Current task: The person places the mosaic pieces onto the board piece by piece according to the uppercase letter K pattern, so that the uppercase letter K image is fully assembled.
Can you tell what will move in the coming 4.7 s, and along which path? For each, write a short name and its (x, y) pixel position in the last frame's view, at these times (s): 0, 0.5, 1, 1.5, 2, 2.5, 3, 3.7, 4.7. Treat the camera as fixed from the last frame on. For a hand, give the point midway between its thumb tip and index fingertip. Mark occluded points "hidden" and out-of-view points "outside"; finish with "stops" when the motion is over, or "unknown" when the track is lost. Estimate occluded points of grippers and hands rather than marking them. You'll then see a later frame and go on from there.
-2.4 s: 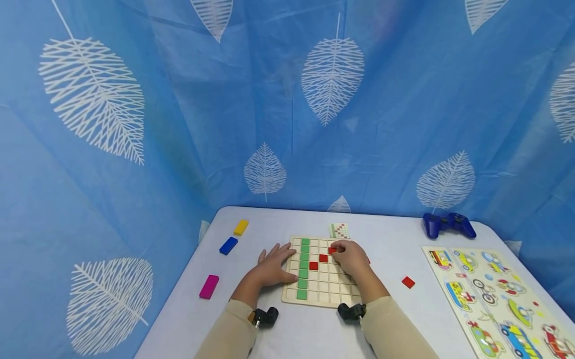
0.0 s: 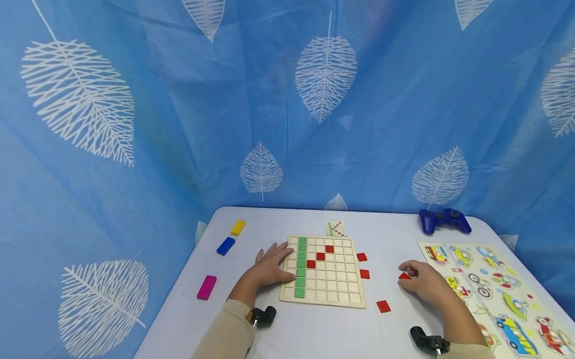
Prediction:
red square tile: (404, 277) (404, 277) (406, 278) (405, 279) (399, 272) (364, 247) (349, 237) (340, 240) (339, 241)
right hand: (401, 277) (405, 279) (407, 281) (407, 282) (399, 276) (366, 252) (349, 240) (340, 243) (340, 243)

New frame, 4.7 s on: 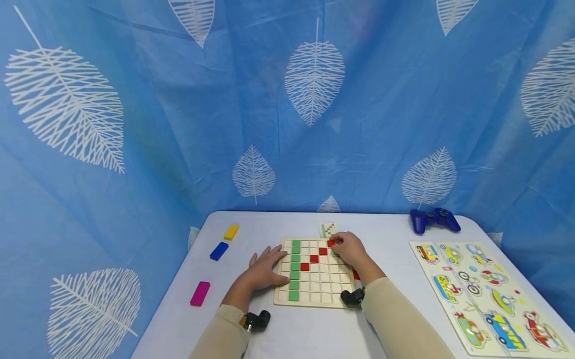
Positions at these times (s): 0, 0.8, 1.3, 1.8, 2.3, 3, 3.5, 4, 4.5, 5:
red square tile: (354, 258) (354, 258) (354, 258) (354, 258) (355, 258) (356, 256) (343, 257) (325, 266) (317, 273) (315, 275)
right hand: (333, 244) (334, 241) (360, 255) (361, 261) (359, 262) (360, 260) (346, 261) (329, 269) (319, 277) (318, 279)

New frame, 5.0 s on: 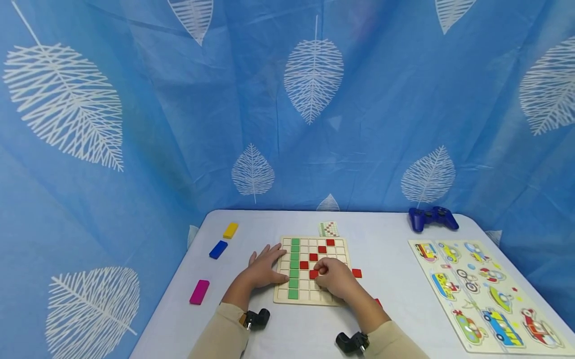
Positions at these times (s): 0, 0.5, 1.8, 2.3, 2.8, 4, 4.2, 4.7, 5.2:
red square tile: (357, 272) (357, 272) hidden (357, 272) (356, 273) (332, 278) (327, 283) stops
right hand: (317, 278) (317, 277) (350, 269) (360, 274) (359, 276) (334, 282) (330, 286) stops

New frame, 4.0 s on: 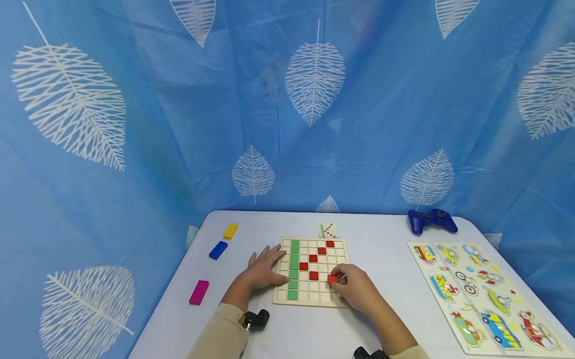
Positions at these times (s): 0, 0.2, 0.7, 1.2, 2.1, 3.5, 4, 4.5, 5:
red square tile: (375, 306) (375, 306) (375, 306) (375, 306) (375, 306) (374, 304) (374, 302) (373, 300) (351, 296)
right hand: (334, 283) (330, 287) (330, 291) (330, 289) (347, 279) (375, 310) (374, 309) (372, 305) (350, 301)

